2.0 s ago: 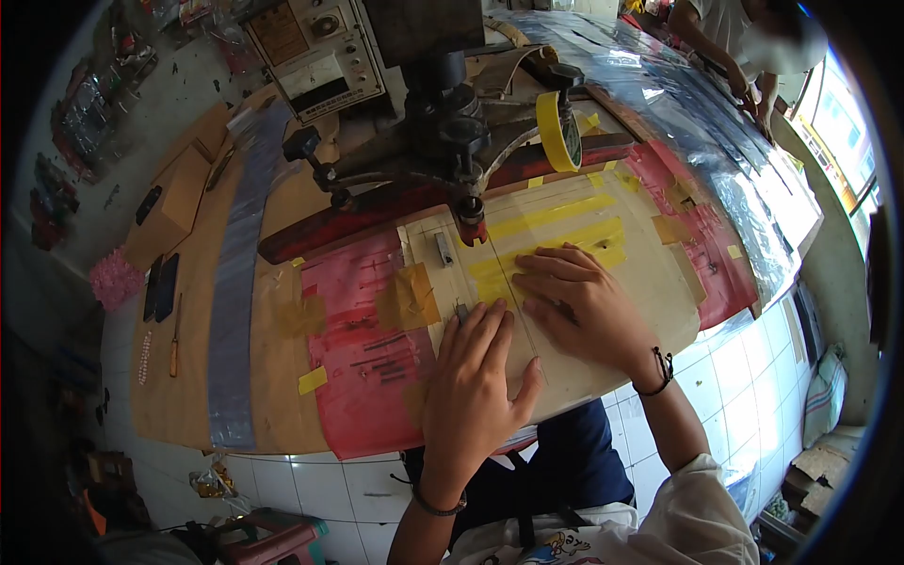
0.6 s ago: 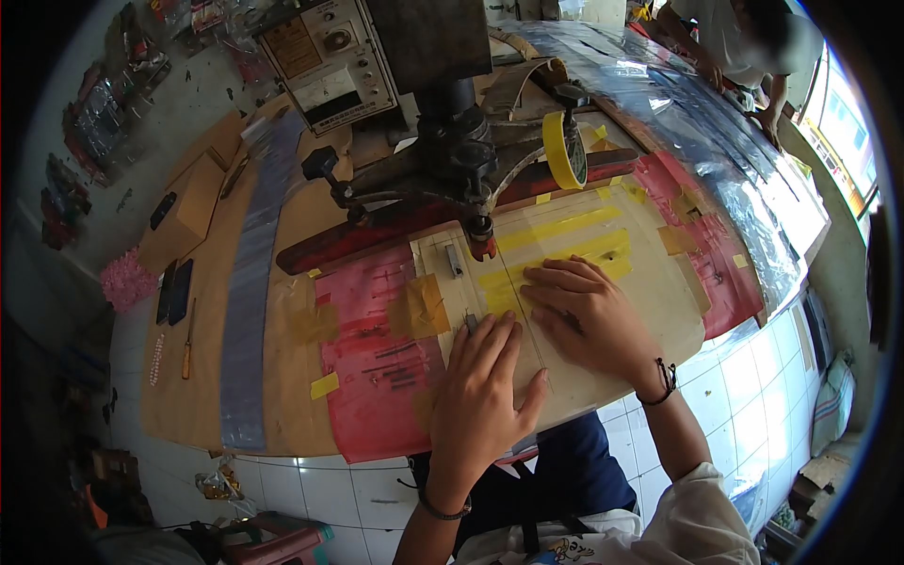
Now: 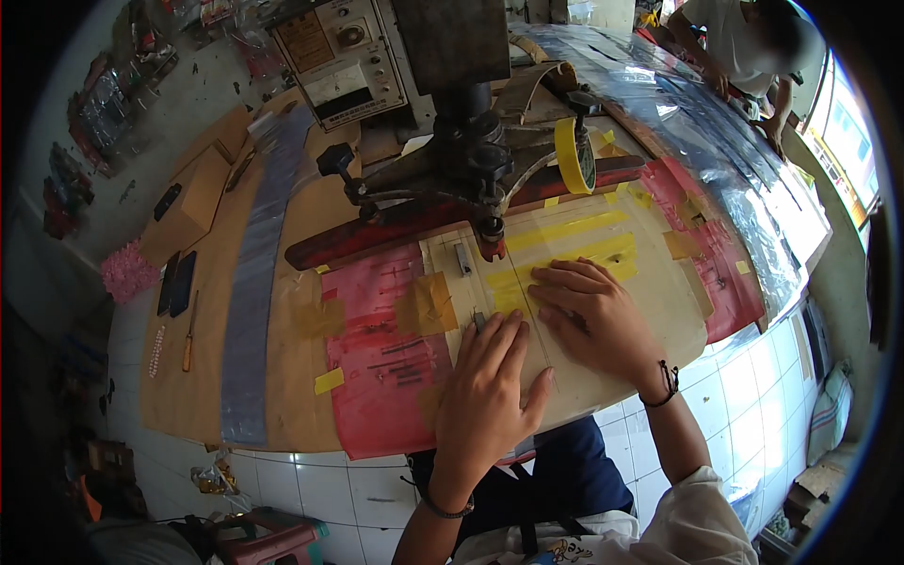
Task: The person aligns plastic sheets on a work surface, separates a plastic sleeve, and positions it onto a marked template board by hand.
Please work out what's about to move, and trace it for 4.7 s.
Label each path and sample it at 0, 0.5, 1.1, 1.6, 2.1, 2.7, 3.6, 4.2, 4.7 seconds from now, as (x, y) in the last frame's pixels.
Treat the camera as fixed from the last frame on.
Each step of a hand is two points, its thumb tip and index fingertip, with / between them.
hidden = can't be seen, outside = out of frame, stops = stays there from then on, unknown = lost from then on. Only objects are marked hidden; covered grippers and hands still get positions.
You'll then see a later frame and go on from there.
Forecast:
left hand: (545, 370)/(522, 325) (543, 369)/(521, 323) (541, 369)/(520, 325) (541, 369)/(519, 322) (541, 368)/(521, 322) (492, 404)/(470, 371) (508, 428)/(480, 393) stops
right hand: (550, 314)/(539, 291) (551, 313)/(538, 292) (550, 313)/(538, 291) (549, 312)/(538, 290) (552, 315)/(541, 294) (608, 436)/(595, 436) (536, 440)/(535, 438) (527, 441)/(528, 441) (529, 442)/(527, 443)

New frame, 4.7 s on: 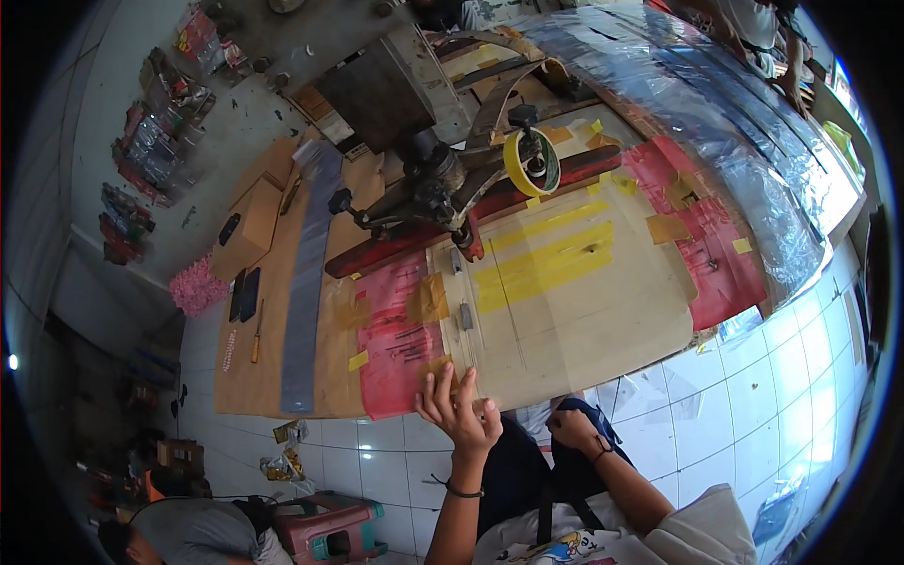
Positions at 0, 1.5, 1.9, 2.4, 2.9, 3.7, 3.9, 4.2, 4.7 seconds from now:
clear plastic sleeve: hidden hidden hidden hidden hidden (495, 434) (482, 451) (512, 396) (536, 475)
left hand: (489, 399)/(469, 369) (489, 400)/(468, 370) (489, 399)/(468, 370) (490, 400)/(468, 371) (492, 400)/(471, 371) (477, 403)/(474, 373) (473, 402)/(473, 373) (466, 428)/(468, 402) (556, 460)/(558, 431)
right hand: (550, 424)/(551, 424) (566, 408)/(560, 405) (566, 408)/(561, 406) (559, 393)/(558, 380) (556, 381)/(555, 360) (501, 438)/(508, 429) (488, 475)/(490, 465) (594, 516)/(586, 517) (586, 527)/(580, 530)

